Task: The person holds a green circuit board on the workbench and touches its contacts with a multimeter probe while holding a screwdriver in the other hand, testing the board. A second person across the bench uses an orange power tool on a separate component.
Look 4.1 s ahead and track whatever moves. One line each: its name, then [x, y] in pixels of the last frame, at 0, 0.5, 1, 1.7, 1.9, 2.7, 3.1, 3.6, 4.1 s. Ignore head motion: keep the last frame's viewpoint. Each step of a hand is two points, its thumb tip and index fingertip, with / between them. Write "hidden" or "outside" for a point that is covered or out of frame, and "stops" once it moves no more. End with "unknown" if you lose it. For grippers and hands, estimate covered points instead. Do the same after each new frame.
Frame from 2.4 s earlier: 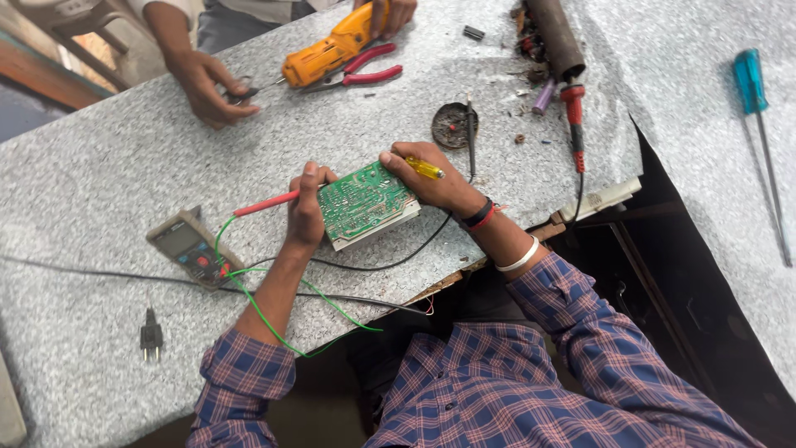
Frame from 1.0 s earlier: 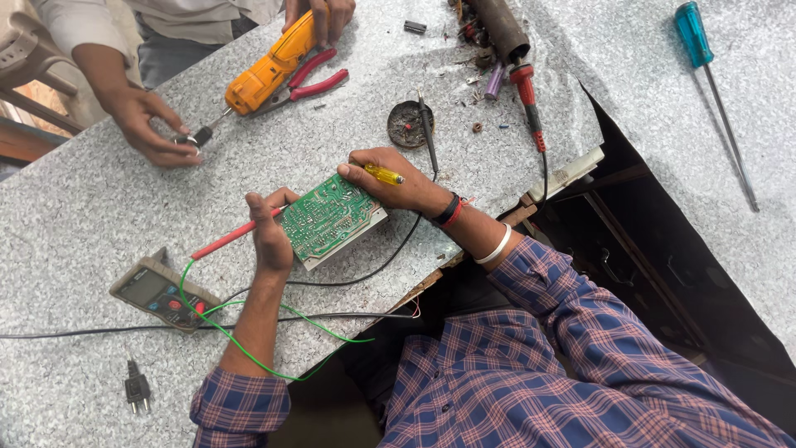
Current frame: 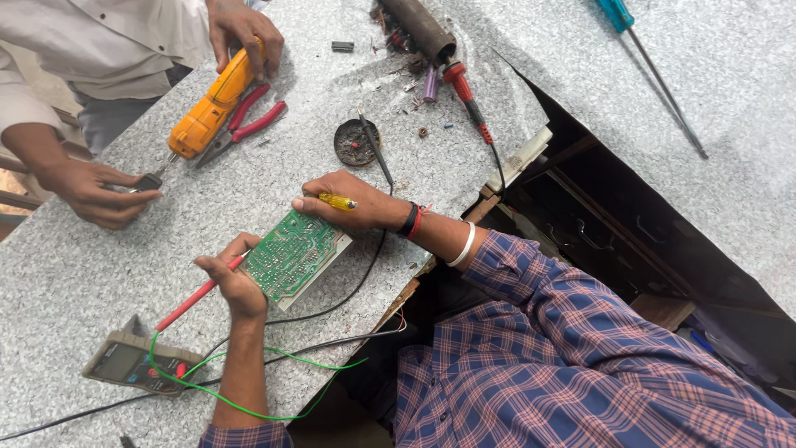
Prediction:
green circuit board with heat sink: [294, 258] [306, 252] [319, 236] [325, 230] stops
red multimeter probe with green lead: [197, 296] [207, 291] [227, 275] [234, 267] [232, 269] [232, 267] [235, 263] stops
yellow-handled screwdriver: [336, 200] [348, 197] [362, 183] [370, 176] stops
left hand: [194, 258]/[265, 252] [209, 254]/[273, 249] [228, 237]/[291, 239] [236, 230]/[294, 236] [235, 231]/[294, 237] [235, 228]/[295, 235] [238, 229]/[297, 234] stops
right hand: [296, 204]/[327, 208] [305, 201]/[330, 204] [316, 189]/[348, 192] [321, 183]/[354, 186] stops

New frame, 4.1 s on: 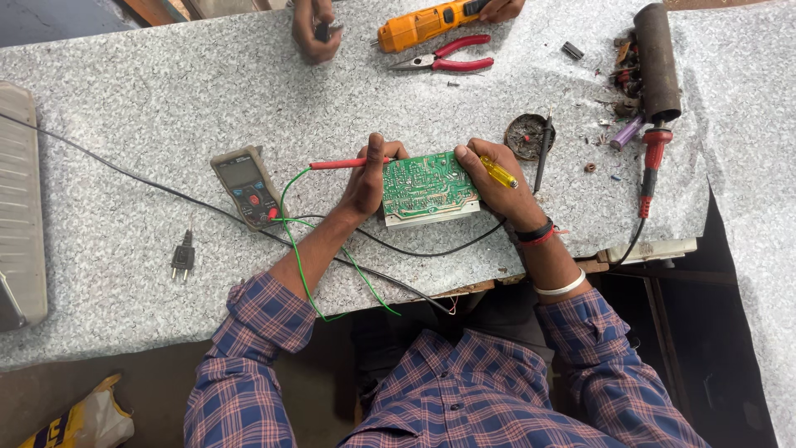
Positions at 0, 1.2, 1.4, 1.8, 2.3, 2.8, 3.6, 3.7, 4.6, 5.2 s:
yellow-handled screwdriver: [498, 172] [495, 171] [497, 171] [496, 171] [494, 171] [489, 173] [489, 170] [491, 171] [540, 168] [541, 157]
left hand: [373, 136]/[402, 175] [371, 135]/[400, 174] [371, 135]/[401, 174] [371, 136]/[400, 173] [369, 135]/[396, 174] [365, 139]/[391, 177] [371, 140]/[385, 176] [376, 139]/[383, 175] [406, 162]/[388, 177] [406, 164]/[385, 178]
right hand: [457, 149]/[476, 171] [456, 147]/[474, 170] [456, 147]/[473, 169] [456, 148]/[471, 169] [455, 148]/[471, 167] [450, 151]/[462, 168] [453, 149]/[450, 152] [453, 149]/[448, 155] [534, 140]/[478, 153] [528, 130]/[475, 166]

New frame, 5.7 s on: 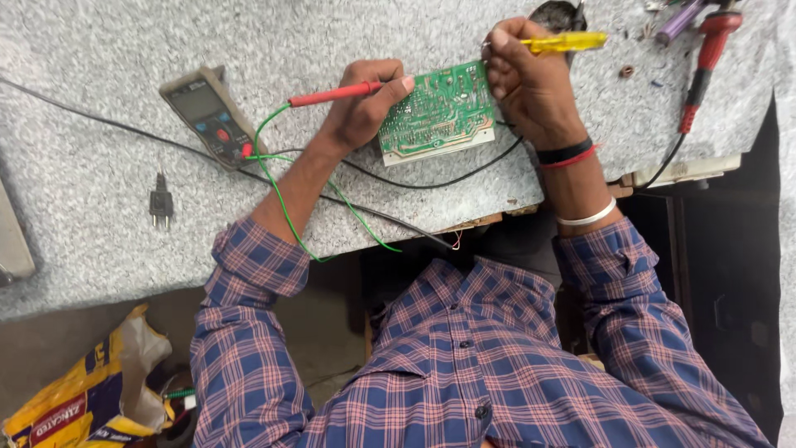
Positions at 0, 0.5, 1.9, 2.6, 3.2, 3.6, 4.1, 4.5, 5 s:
green circuit board with heat sink: [437, 112] [437, 112] [433, 109] [424, 106] [409, 114] stops
red multimeter probe with green lead: [335, 93] [333, 98] [328, 98] [328, 70] [334, 89] [332, 95] [326, 96] [316, 93] [330, 146]
yellow-handled screwdriver: [566, 42] [535, 17] [558, 29] [552, 46] [534, 57] [527, 58] stops
left hand: [408, 82]/[381, 98] [405, 80]/[378, 97] [388, 57]/[379, 95] [401, 53]/[373, 85] [388, 52]/[395, 61] [369, 43]/[374, 50] [349, 51]/[344, 72] [377, 50]/outside [335, 46]/outside
right hand: [508, 32]/[507, 38] [494, 47]/[484, 51] [480, 61]/[477, 52] [476, 76]/[474, 72] [464, 92]/[462, 85] stops

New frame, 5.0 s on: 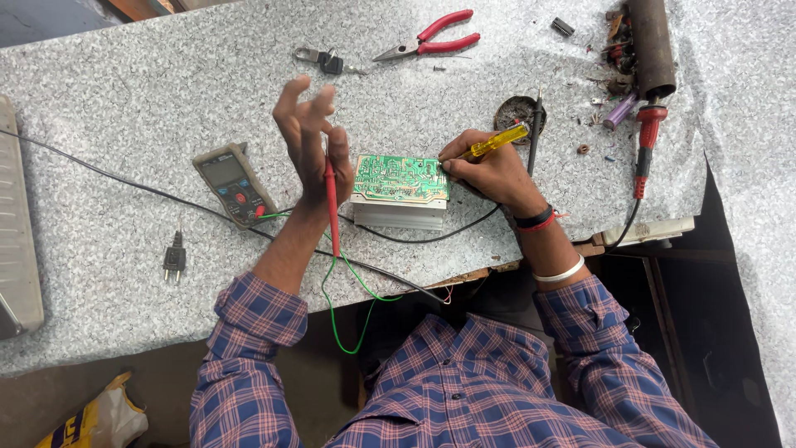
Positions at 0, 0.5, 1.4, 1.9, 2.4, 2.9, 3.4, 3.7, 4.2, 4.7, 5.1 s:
red multimeter probe with green lead: [332, 209] [300, 165] [328, 140] [308, 146] [324, 146] [334, 132] [327, 115] [313, 132] [331, 129] [335, 138] [335, 150]
yellow-handled screwdriver: [500, 139] [498, 139] [497, 139] [501, 137] [499, 138] [497, 138] [497, 136] [498, 137] [505, 136] [519, 133] [521, 124]
left hand: [341, 128]/[328, 90] [324, 124]/[339, 147] [354, 112]/[350, 151] [336, 105]/[356, 137] [348, 116]/[360, 123] [360, 125]/[352, 135] [348, 113]/[352, 144] [355, 118]/[377, 136] [372, 135]/[397, 149] [382, 135]/[400, 151] [377, 136]/[391, 149]
right hand: [448, 168]/[445, 162] [447, 166]/[445, 160] [447, 166]/[444, 160] [449, 165]/[446, 158] [447, 165]/[445, 159] [447, 165]/[445, 159] [447, 165]/[444, 159] [447, 166]/[444, 159] [448, 163]/[447, 158] [457, 155]/[456, 151] [459, 145]/[458, 138]

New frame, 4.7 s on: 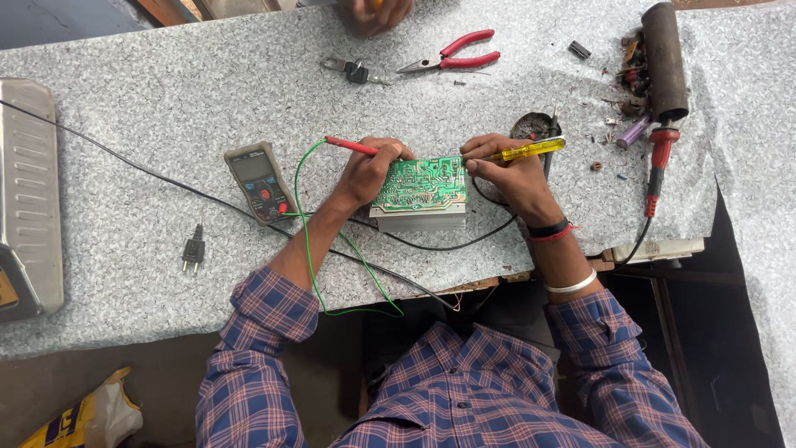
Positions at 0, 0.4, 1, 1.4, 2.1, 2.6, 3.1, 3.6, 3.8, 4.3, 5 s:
red multimeter probe with green lead: [353, 146] [352, 157] [360, 174] [360, 181] [360, 190] stops
yellow-handled screwdriver: [532, 149] [534, 141] [551, 142] [538, 148] [538, 147] [539, 147] [539, 146] [540, 146] [541, 147] [546, 156] [517, 174]
right hand: [471, 167]/[470, 164] [473, 158]/[472, 152] [488, 151]/[490, 143] [473, 163]/[482, 157] [473, 156]/[481, 152] [476, 156]/[481, 153] [476, 159]/[481, 155] [474, 155]/[480, 153] [475, 157]/[482, 154] [492, 145]/[480, 137] [463, 169]/[467, 177]

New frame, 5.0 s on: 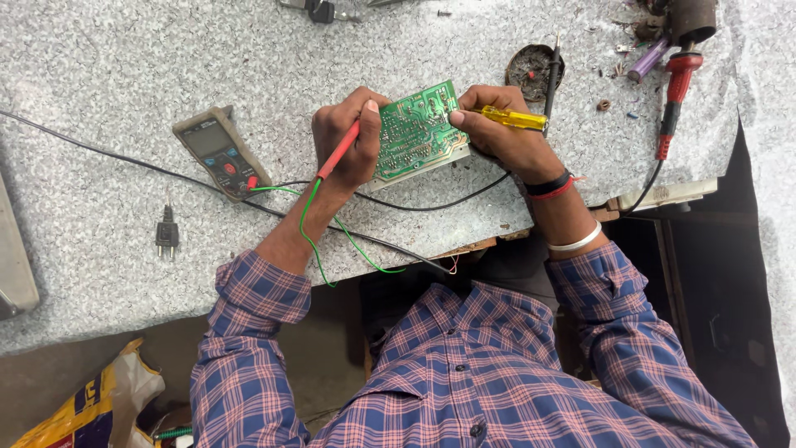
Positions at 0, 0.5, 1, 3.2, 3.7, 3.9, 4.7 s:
green circuit board with heat sink: [418, 132] [420, 134] [421, 129] [415, 116] [426, 112] [427, 120] [429, 129]
red multimeter probe with green lead: [340, 149] [336, 153] [228, 226] hidden [409, 104] [409, 115] [415, 121]
yellow-handled screwdriver: [514, 118] [516, 116] [522, 112] [510, 97] [516, 95] [511, 103] [514, 107]
left hand: [373, 98]/[386, 111] [365, 96]/[383, 94] [214, 163]/[112, 77] outside [431, 73]/[416, 78] [432, 86]/[416, 90] [437, 91]/[419, 97]
right hand: [454, 117]/[458, 125] [461, 115]/[473, 123] [463, 110]/[474, 118] [456, 92]/[464, 101] [463, 87]/[469, 98] [454, 94]/[455, 111] [454, 99]/[447, 113]

